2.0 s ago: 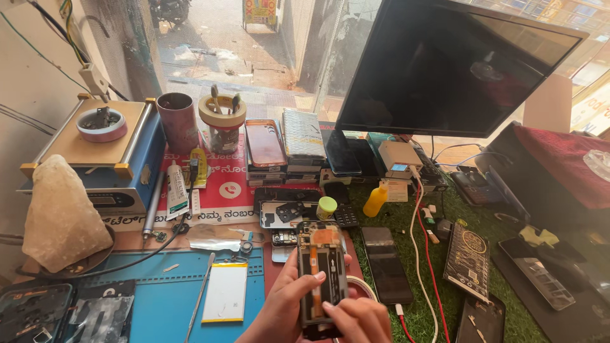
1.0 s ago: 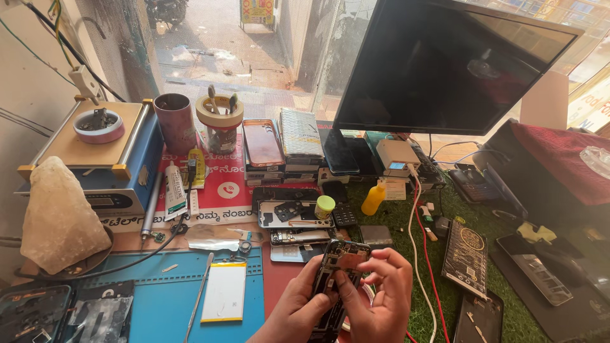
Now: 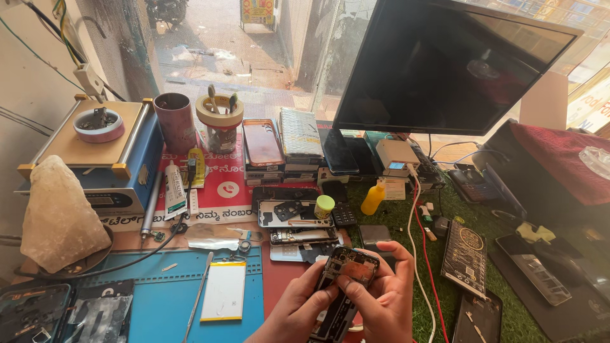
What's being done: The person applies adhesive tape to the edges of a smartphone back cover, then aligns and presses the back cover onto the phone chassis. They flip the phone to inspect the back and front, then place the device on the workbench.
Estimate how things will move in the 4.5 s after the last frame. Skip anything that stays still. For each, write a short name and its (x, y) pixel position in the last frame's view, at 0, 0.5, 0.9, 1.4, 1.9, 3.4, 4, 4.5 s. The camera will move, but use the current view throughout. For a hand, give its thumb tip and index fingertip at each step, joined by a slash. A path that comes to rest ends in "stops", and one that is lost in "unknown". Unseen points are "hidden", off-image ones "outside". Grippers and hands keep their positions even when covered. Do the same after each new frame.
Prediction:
opened black smartphone: (341, 295) (328, 288) (322, 291) (321, 290) stops
left hand: (329, 290)/(339, 265) (316, 273)/(327, 253) (309, 262)/(322, 254) stops
right hand: (347, 278)/(380, 242) (341, 302)/(352, 287) (332, 309)/(345, 300) (332, 308)/(345, 301) (327, 312)/(338, 302) stops

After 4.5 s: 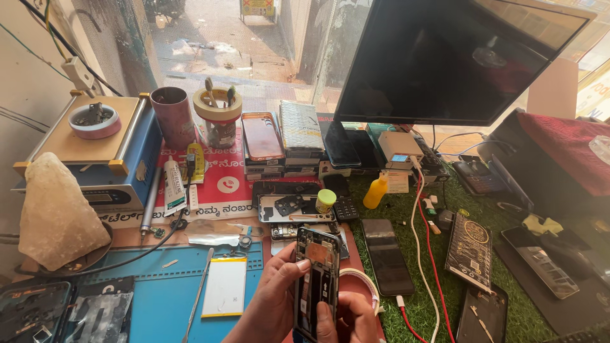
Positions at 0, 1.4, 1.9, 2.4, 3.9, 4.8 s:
opened black smartphone: (317, 286) (337, 281) (334, 280) (329, 282) (320, 286) (318, 284)
left hand: (305, 260)/(317, 249) (335, 299)/(337, 247) (340, 304)/(330, 247) (318, 265)/(324, 252) (308, 260)/(316, 255) (289, 247)/(320, 243)
right hand: (325, 306)/(338, 298) (348, 287)/(336, 276) (344, 285)/(331, 275) (347, 291)/(352, 276) (335, 300)/(344, 289) (311, 301)/(336, 273)

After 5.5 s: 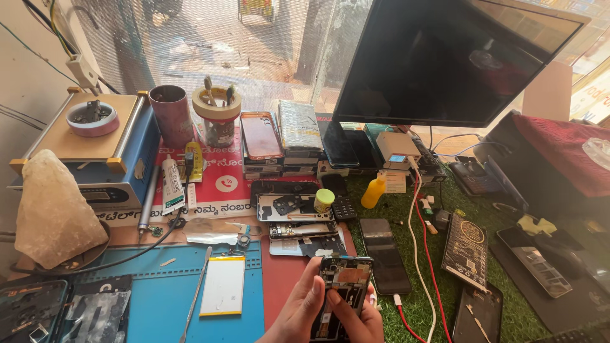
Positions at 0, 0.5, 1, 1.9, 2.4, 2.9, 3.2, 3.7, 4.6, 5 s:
opened black smartphone: (340, 301) (345, 304) (353, 290) (357, 298) (329, 275) (213, 210) (218, 214) (231, 217) (292, 248) (318, 268)
white phone battery with yellow edges: (222, 286) (222, 286) (222, 286) (222, 286) (222, 286) hidden hidden hidden (362, 278) (330, 275)
left hand: (316, 275)/(341, 261) (331, 286)/(350, 269) (343, 297)/(355, 275) (346, 303)/(354, 274) (317, 271)/(330, 252) (170, 205)/(221, 186) (155, 212)/(217, 183) (176, 208)/(231, 181) (241, 229)/(299, 220) (276, 244)/(322, 240)
right hand: (336, 295)/(330, 286) (345, 294)/(338, 287) (360, 287)/(362, 279) (363, 283)/(370, 273) (386, 268)/(376, 261) (217, 298)/(237, 279) (216, 294)/(232, 261) (215, 281)/(229, 246) (379, 270)/(373, 258) (340, 282)/(358, 265)

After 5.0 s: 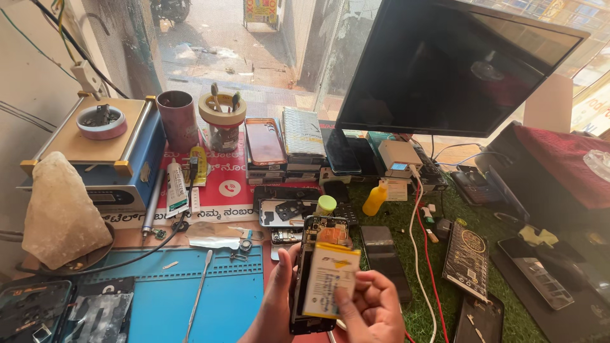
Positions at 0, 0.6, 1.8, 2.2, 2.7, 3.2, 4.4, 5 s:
opened black smartphone: (318, 274) (320, 276) (333, 285) (336, 285) (338, 286) (337, 286) (338, 286) (322, 273)
white phone battery with yellow edges: (331, 281) (320, 287) (330, 295) (331, 295) (332, 296) (331, 296) (332, 296) (322, 283)
left hand: (278, 249)/(324, 247) (314, 269)/(317, 247) (332, 295)/(337, 259) (334, 295)/(339, 260) (335, 297)/(341, 262) (335, 297)/(340, 262) (337, 298)/(342, 261) (321, 275)/(325, 243)
right hand: (341, 289)/(359, 272) (328, 300)/(342, 285) (356, 264)/(354, 245) (357, 264)/(357, 241) (360, 269)/(357, 244) (358, 266)/(354, 244) (357, 267)/(357, 243) (333, 296)/(341, 278)

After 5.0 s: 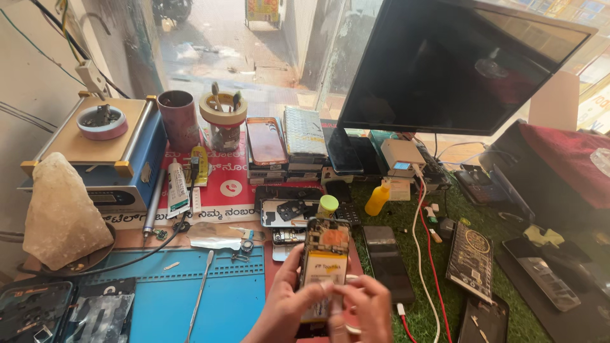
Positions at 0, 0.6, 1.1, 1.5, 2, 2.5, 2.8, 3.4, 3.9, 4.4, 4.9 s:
opened black smartphone: (322, 275) (324, 269) (323, 276) (322, 276) (334, 287) stops
left hand: (321, 277)/(325, 245) (316, 280)/(317, 239) (339, 293)/(308, 231) (339, 293)/(306, 230) (339, 307)/(309, 230) (342, 310)/(311, 230) stops
right hand: (334, 298)/(341, 280) (325, 312)/(324, 282) (344, 311)/(341, 289) (343, 310)/(339, 289) (366, 299)/(357, 283) (367, 296)/(358, 287) stops

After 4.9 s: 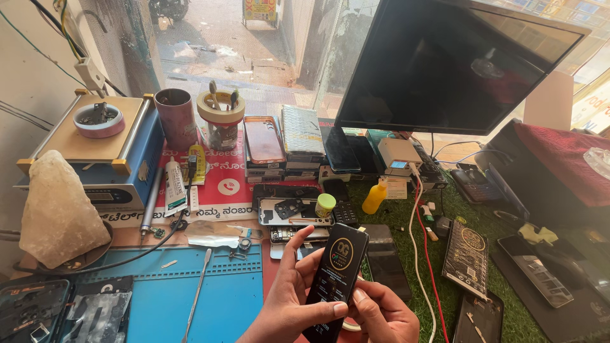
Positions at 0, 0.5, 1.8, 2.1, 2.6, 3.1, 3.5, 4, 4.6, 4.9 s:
opened black smartphone: (335, 284) (336, 283) (336, 283) (334, 281) (326, 281) (332, 278) (334, 282) (332, 279) (324, 274) (326, 276)
small grey cleaning cloth: hidden hidden hidden hidden hidden (390, 333) (371, 309) (361, 301) (357, 299) (360, 295)
left hand: (343, 303)/(313, 226) (344, 304)/(313, 227) (344, 304)/(312, 227) (344, 300)/(309, 226) (345, 308)/(309, 231) (341, 313)/(319, 235) (346, 317)/(319, 235) (347, 315)/(319, 233) (344, 306)/(309, 230) (346, 307)/(312, 229)
right hand: (364, 291)/(354, 284) (364, 294)/(355, 283) (364, 292)/(354, 282) (365, 291)/(355, 278) (396, 312)/(391, 303) (387, 334)/(389, 328) (375, 299)/(378, 287) (366, 290)/(364, 278) (368, 300)/(361, 290) (367, 290)/(362, 279)

